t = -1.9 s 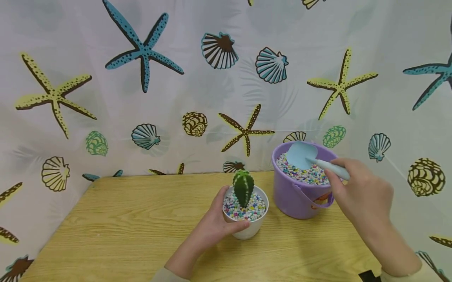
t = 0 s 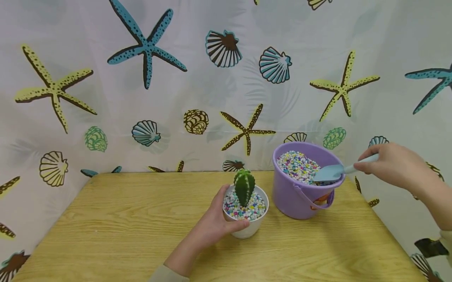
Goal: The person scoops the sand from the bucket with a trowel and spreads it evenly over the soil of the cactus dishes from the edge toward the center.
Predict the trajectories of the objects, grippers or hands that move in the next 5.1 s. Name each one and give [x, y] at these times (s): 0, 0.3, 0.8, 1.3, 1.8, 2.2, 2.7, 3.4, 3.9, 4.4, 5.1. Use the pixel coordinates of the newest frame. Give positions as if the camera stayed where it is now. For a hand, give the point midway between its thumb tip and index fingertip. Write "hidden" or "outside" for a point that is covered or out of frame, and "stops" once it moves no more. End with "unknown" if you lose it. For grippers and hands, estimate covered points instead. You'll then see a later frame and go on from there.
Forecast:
light blue plastic trowel: [344, 170] [345, 170] [339, 174] [330, 173] [326, 173] [321, 171] [318, 171] [315, 171] [315, 171] [315, 169] [315, 167]
right hand: [333, 162] [333, 163] [329, 167] [318, 167] [314, 167] [310, 167] [306, 167] stops

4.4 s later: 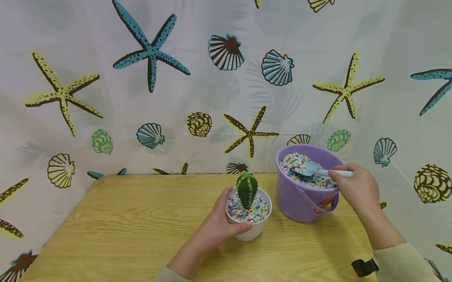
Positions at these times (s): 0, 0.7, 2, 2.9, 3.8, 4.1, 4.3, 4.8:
light blue plastic trowel: [319, 172] [319, 169] [322, 169] [326, 169] [325, 173] [322, 176] [319, 179] [309, 188]
right hand: [309, 167] [309, 167] [314, 169] [319, 170] [319, 173] [316, 176] [314, 178] [308, 186]

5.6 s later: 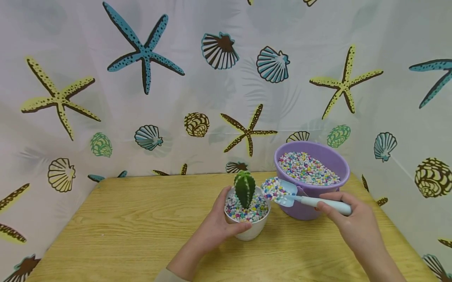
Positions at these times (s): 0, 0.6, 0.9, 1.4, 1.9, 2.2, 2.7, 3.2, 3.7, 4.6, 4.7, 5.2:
light blue plastic trowel: [298, 198] [291, 203] [288, 204] [286, 203] [286, 203] [286, 201] [285, 199] [285, 198] [284, 198] stops
right hand: [297, 193] [289, 197] [287, 198] [284, 198] [284, 198] [283, 196] [281, 195] [281, 195] [279, 195] [277, 196] stops

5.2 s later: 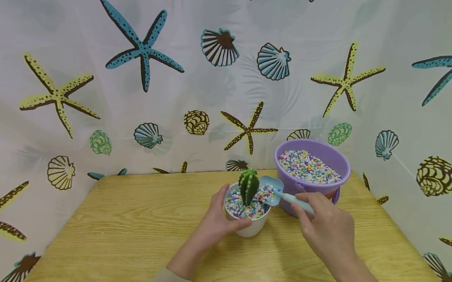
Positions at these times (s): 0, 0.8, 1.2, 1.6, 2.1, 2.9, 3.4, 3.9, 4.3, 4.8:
light blue plastic trowel: [282, 195] [281, 194] [281, 193] [280, 193] [280, 192] [280, 191] [280, 191] [285, 188] [293, 182] [298, 173]
right hand: [276, 195] [275, 196] [275, 196] [274, 196] [274, 196] [274, 196] [274, 196] [278, 194] [287, 187] [292, 179]

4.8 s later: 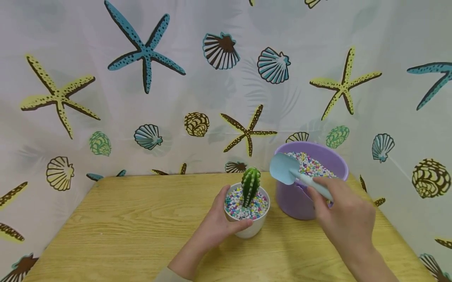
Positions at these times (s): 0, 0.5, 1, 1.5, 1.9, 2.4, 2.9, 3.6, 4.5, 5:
light blue plastic trowel: [298, 175] [309, 166] [320, 161] [326, 165] [327, 169] [325, 174] [320, 174] [312, 168] [309, 165] [309, 165]
right hand: [291, 180] [303, 170] [312, 162] [316, 162] [316, 163] [313, 166] [307, 166] [296, 163] stops

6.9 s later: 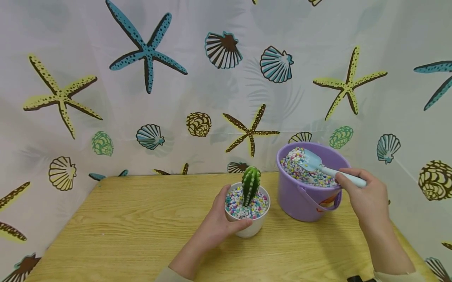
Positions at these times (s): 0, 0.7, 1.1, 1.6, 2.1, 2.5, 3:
light blue plastic trowel: [323, 168] [320, 174] [315, 179] [307, 185] [303, 190] [298, 194] [295, 197]
right hand: [314, 170] [313, 173] [311, 177] [304, 181] [300, 185] [296, 188] [291, 192]

